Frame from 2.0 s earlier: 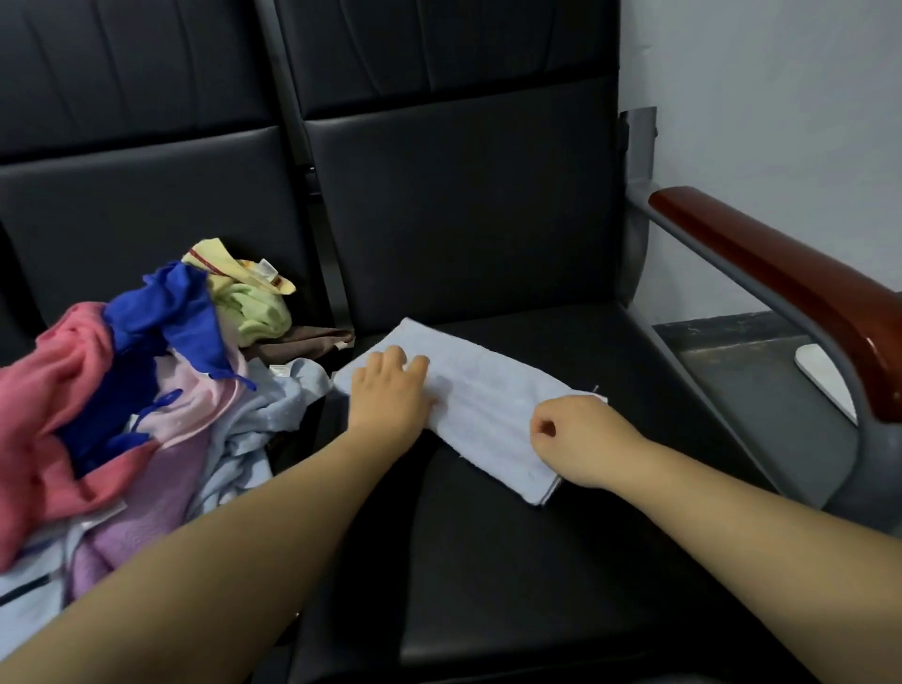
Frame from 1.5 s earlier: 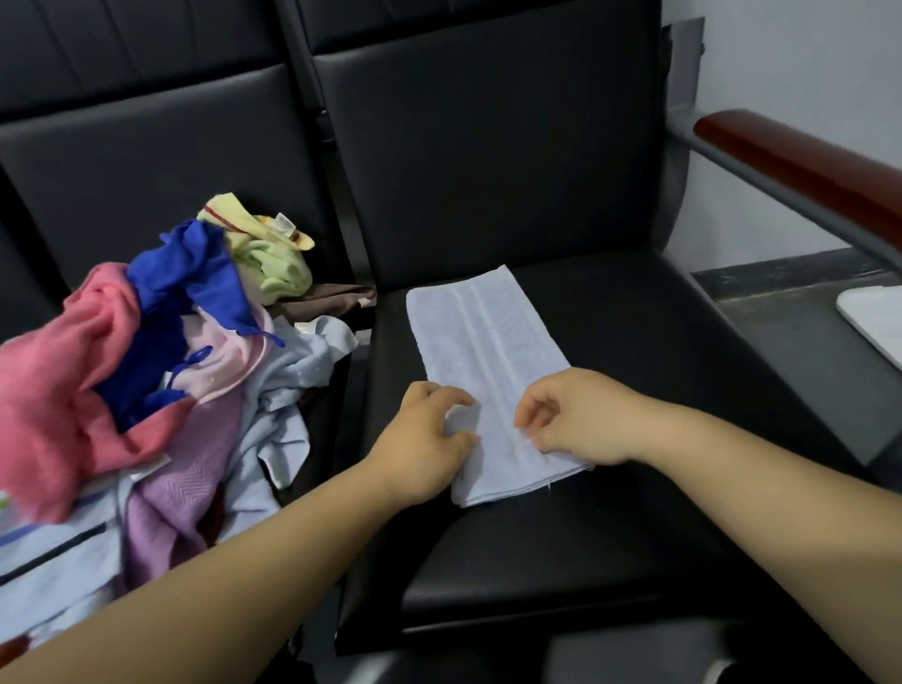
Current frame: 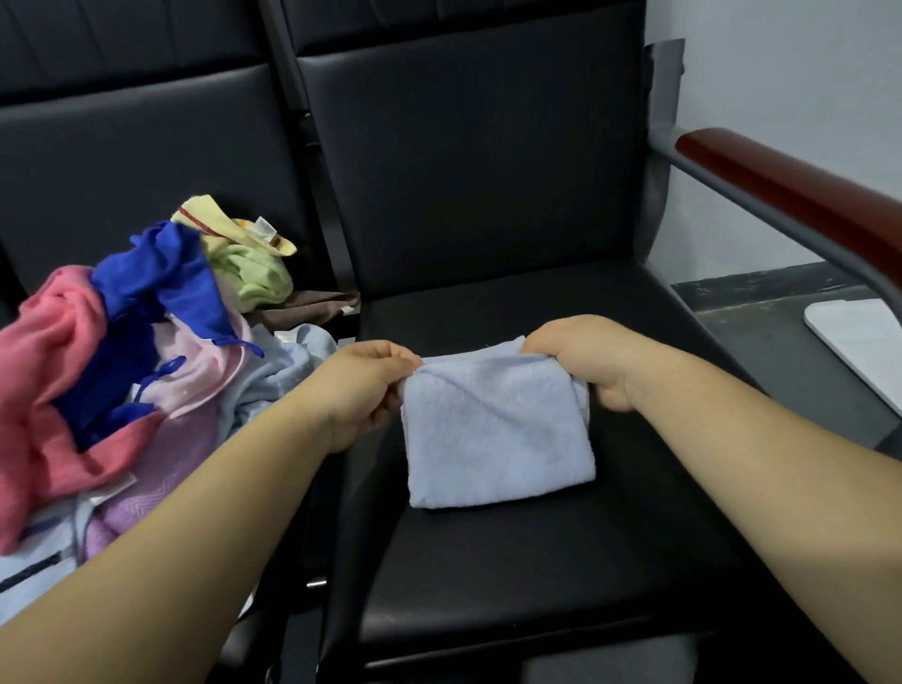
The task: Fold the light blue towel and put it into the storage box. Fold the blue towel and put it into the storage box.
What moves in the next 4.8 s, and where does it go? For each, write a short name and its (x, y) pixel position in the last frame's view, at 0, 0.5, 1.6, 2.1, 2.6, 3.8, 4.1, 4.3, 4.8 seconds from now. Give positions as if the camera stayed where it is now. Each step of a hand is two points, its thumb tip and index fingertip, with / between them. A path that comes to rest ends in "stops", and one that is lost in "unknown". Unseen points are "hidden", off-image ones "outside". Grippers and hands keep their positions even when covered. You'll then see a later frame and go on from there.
light blue towel: (496, 427) (487, 423) (484, 421) (704, 292) outside hidden hidden hidden hidden
left hand: (410, 369)/(421, 373) (431, 390)/(432, 382) (429, 394)/(405, 406) (622, 257)/(618, 245) outside (399, 334)/(398, 299) (110, 353)/(101, 326) (49, 346)/(20, 316) (29, 348)/outside
right hand: (520, 362)/(523, 364) (511, 352)/(504, 357) (507, 381)/(537, 384) (792, 202)/(803, 184) outside (465, 339)/(469, 312) (236, 335)/(233, 323) (144, 312)/(138, 302) (41, 276)/(46, 277)

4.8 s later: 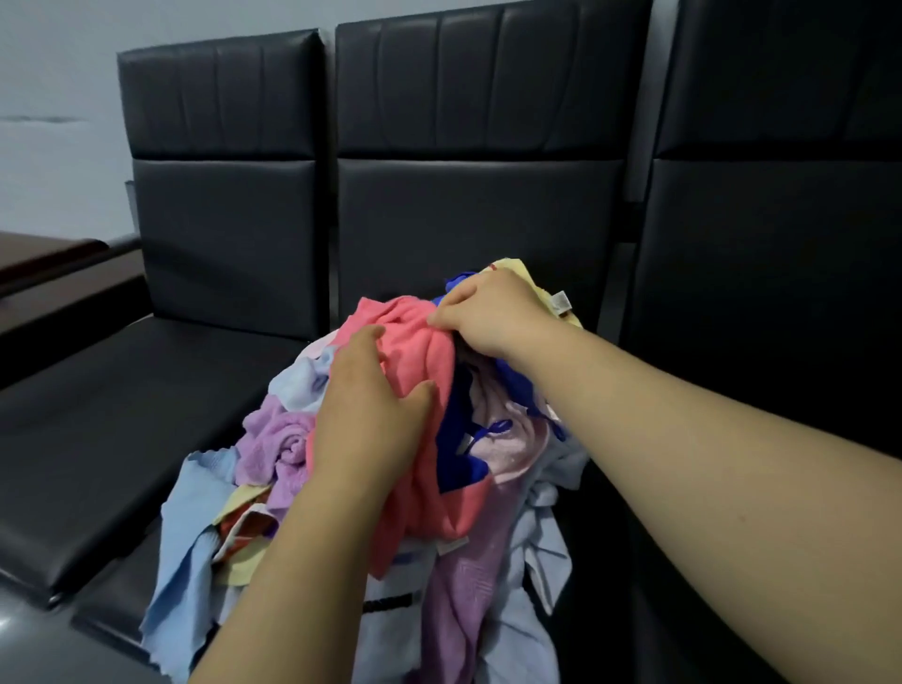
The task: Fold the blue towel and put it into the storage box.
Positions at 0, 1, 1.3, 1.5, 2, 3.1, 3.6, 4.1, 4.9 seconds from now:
royal blue towel: (457, 290) (470, 322) (505, 324) (524, 384) (728, 626) (697, 611) (719, 616) (741, 538) (784, 609)
left hand: (425, 383)/(387, 327) (411, 391)/(417, 362) (446, 395)/(420, 349) (517, 398)/(471, 317) (800, 563)/(829, 574) (838, 518)/(829, 552) (768, 604)/(733, 581) (662, 447)/(672, 452) (670, 570)/(674, 572)
right hand: (436, 318)/(436, 319) (487, 340)/(511, 348) (540, 258)/(531, 258) (577, 275)/(568, 280) outside outside outside outside outside

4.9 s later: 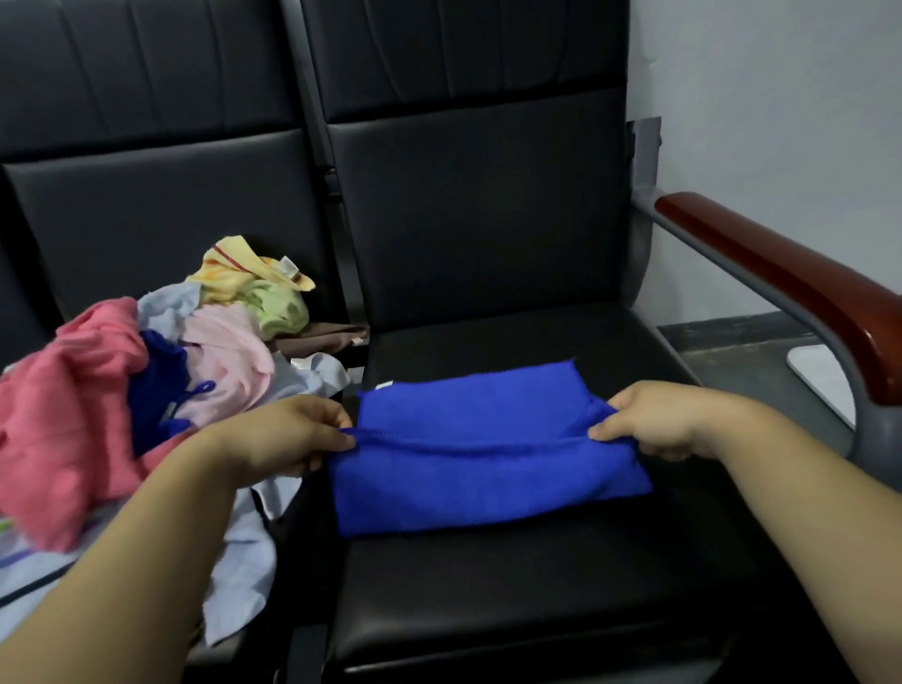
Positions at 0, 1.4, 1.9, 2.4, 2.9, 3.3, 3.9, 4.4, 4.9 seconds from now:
royal blue towel: (482, 448) (460, 479) (465, 470) (466, 446) (470, 438) (472, 428) (478, 425) (474, 411) (477, 476)
left hand: (348, 447)/(342, 446) (330, 445)/(332, 448) (388, 432)/(351, 417) (446, 457)/(397, 419) (478, 453)/(468, 442) (438, 427)/(431, 402) (406, 516)/(446, 482) (415, 488)/(437, 456) (397, 453)/(395, 450)
right hand: (594, 436)/(609, 444) (526, 383)/(544, 399) (516, 380)/(517, 364) (506, 410)/(516, 377) (523, 409)/(511, 404) (509, 456)/(507, 461) (498, 486)/(499, 464) (507, 499)/(500, 475) (523, 446)/(505, 439)

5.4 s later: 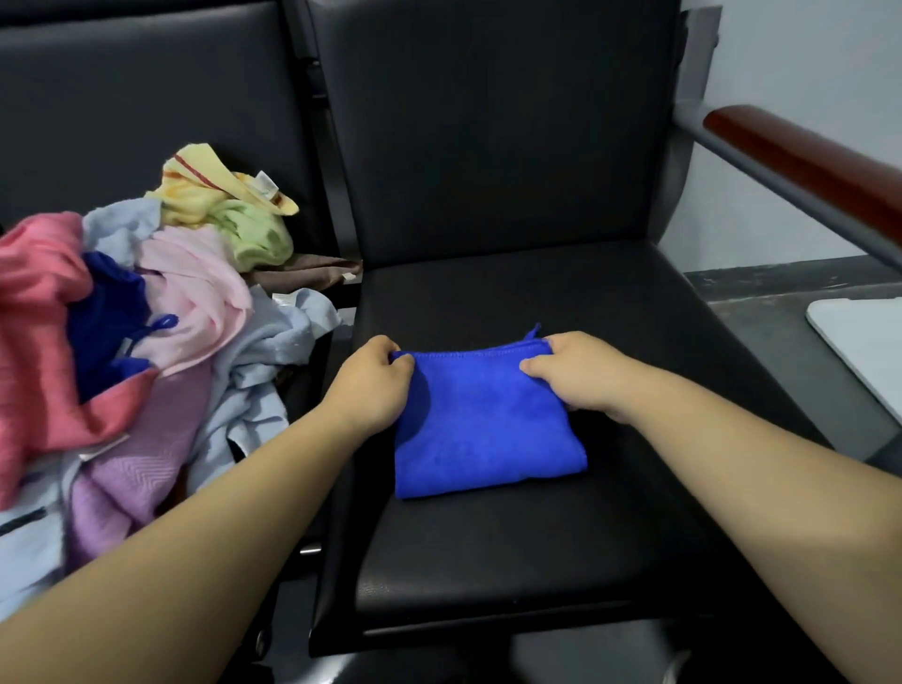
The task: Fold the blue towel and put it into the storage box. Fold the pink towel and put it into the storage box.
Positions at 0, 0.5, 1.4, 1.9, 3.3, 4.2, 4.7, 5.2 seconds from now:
royal blue towel: (482, 419) (480, 411) (773, 270) outside hidden hidden hidden hidden
pink towel: (39, 346) (39, 346) (39, 346) (39, 346) (39, 346) outside (53, 266) (257, 307)
left hand: (405, 350)/(403, 366) (416, 348)/(387, 349) (688, 226)/(684, 219) outside (138, 334)/(115, 286) (33, 304)/outside (65, 327)/(81, 318) (228, 346)/(244, 266)
right hand: (526, 369)/(530, 380) (515, 345)/(538, 362) (883, 208)/(898, 198) outside (251, 319)/(257, 293) (41, 185)/(4, 184) (99, 268)/(114, 213) (284, 263)/(280, 270)

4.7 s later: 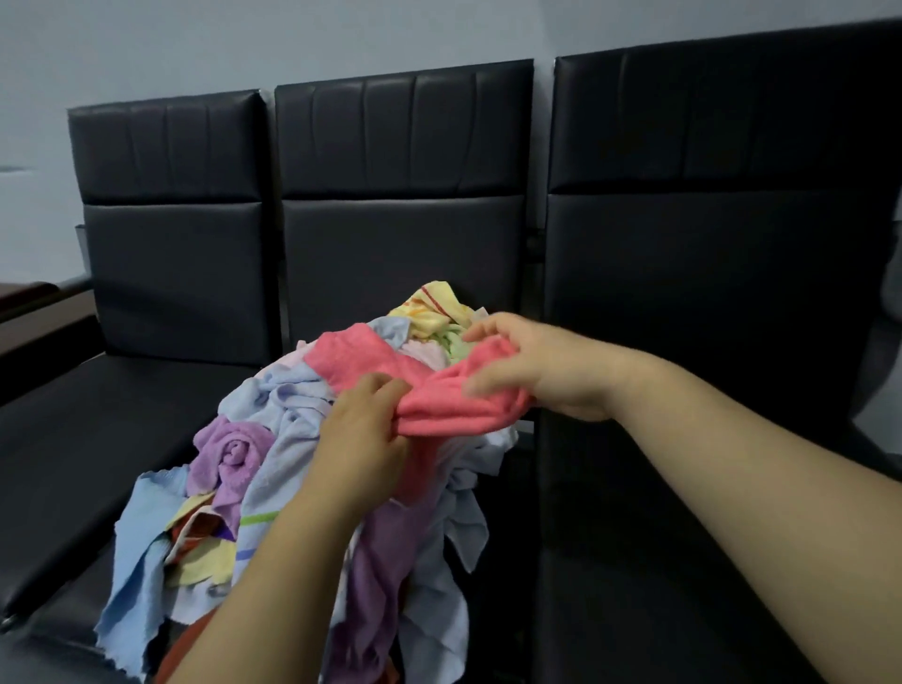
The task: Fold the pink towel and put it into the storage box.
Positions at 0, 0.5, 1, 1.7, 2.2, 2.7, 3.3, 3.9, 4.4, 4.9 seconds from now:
pink towel: (430, 395) (567, 451) (773, 500) (787, 522) (787, 536) (810, 565) (875, 627) outside outside outside
left hand: (405, 431)/(414, 426) (496, 466)/(529, 407) (678, 501)/(658, 469) (683, 596)/(691, 562) (717, 590)/(707, 528) (698, 526)/(712, 544) (724, 522)/(749, 558) (731, 473)/(747, 497) outside outside
right hand: (459, 402)/(455, 357) (563, 412)/(560, 418) (792, 407)/(758, 399) (749, 600)/(759, 592) (763, 559)/(732, 533) (789, 517)/(795, 535) (797, 567)/(810, 586) (900, 511)/outside outside outside

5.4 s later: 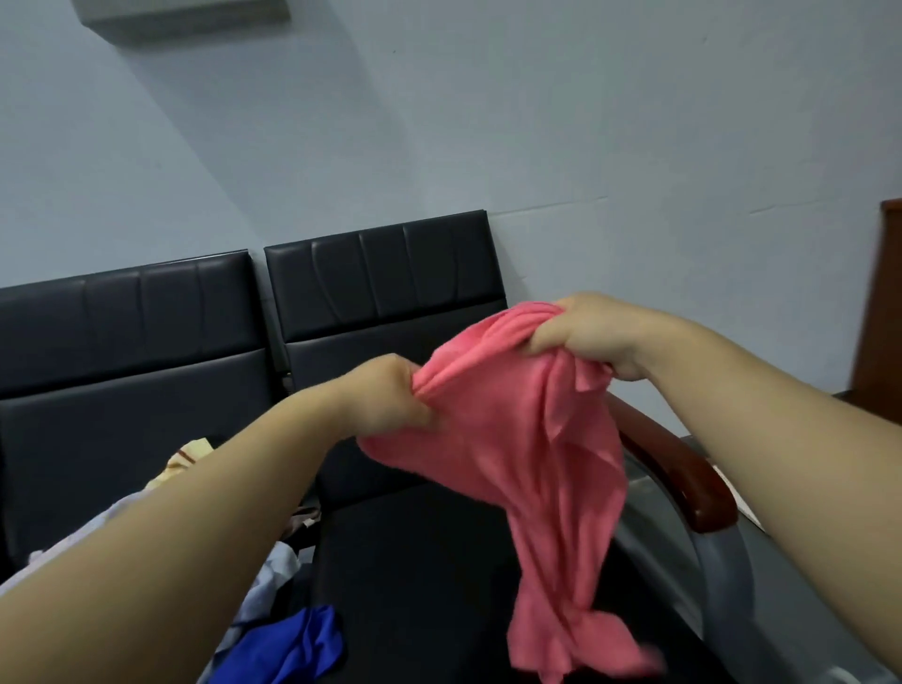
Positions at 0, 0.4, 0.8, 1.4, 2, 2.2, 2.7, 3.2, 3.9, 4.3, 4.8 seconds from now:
pink towel: (533, 451) (500, 469) (494, 420) (494, 454) (488, 493) (515, 569) (520, 624) (519, 630) (510, 636) (507, 640) (513, 636)
left hand: (435, 425)/(430, 420) (429, 356)/(453, 349) (407, 367)/(421, 358) (413, 391)/(412, 397) (422, 528)/(413, 512) (454, 625)/(438, 593) (478, 627)/(457, 663) (425, 570)/(409, 595) (401, 552)/(396, 566) (390, 548)/(386, 561) (381, 558)/(383, 559)
right hand: (525, 355)/(519, 352) (525, 378)/(545, 376) (508, 393)/(509, 384) (528, 410)/(520, 400) (556, 519)/(551, 506) (589, 597)/(596, 569) (599, 646)/(594, 622) (571, 556)/(573, 556) (557, 493)/(551, 501) (552, 491)/(551, 487) (566, 501)/(566, 505)

